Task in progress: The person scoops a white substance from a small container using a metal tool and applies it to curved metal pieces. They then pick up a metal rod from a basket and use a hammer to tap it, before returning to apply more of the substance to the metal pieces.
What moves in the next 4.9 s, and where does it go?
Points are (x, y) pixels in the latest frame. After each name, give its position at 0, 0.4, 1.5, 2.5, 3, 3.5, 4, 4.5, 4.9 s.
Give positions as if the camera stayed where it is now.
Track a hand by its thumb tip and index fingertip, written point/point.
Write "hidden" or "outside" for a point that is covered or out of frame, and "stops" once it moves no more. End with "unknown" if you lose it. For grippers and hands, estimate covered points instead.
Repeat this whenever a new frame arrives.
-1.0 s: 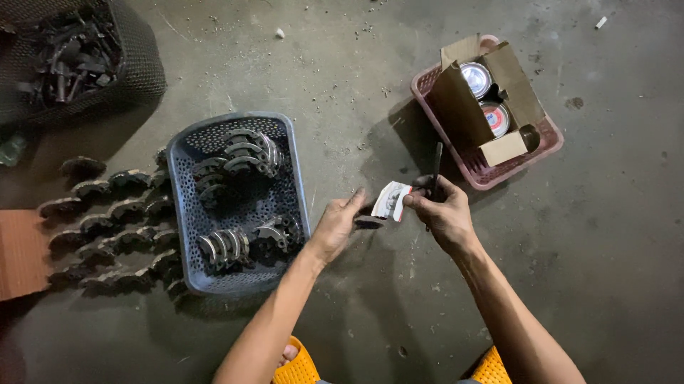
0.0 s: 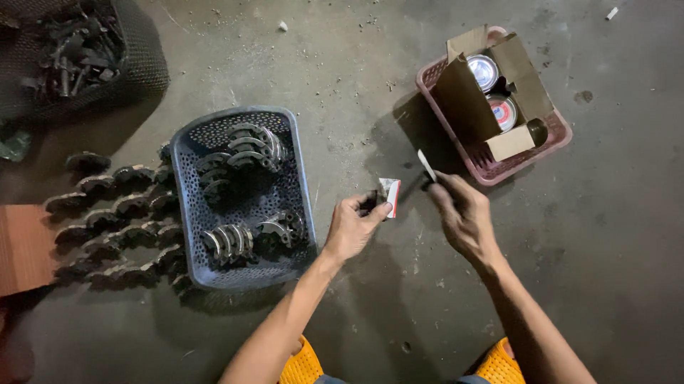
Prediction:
thin flat metal tool: (430, 171) (416, 203) (429, 212) (424, 196) (417, 191) (418, 194) (405, 196) (406, 192) (412, 189)
left hand: (394, 207)/(388, 210) (398, 212)/(391, 212) (396, 216)/(390, 214) (385, 209)/(376, 211) (384, 205)/(378, 210) (383, 203)/(376, 200) (390, 205)/(385, 204) (385, 204)/(380, 205) (383, 207)/(377, 205)
right hand: (423, 188)/(426, 178) (410, 208)/(408, 196) (422, 209)/(422, 216) (435, 204)/(435, 200) (429, 197)/(431, 197) (436, 193)/(430, 197) (424, 196)/(419, 202) (431, 195)/(417, 199) (421, 201)/(422, 194)

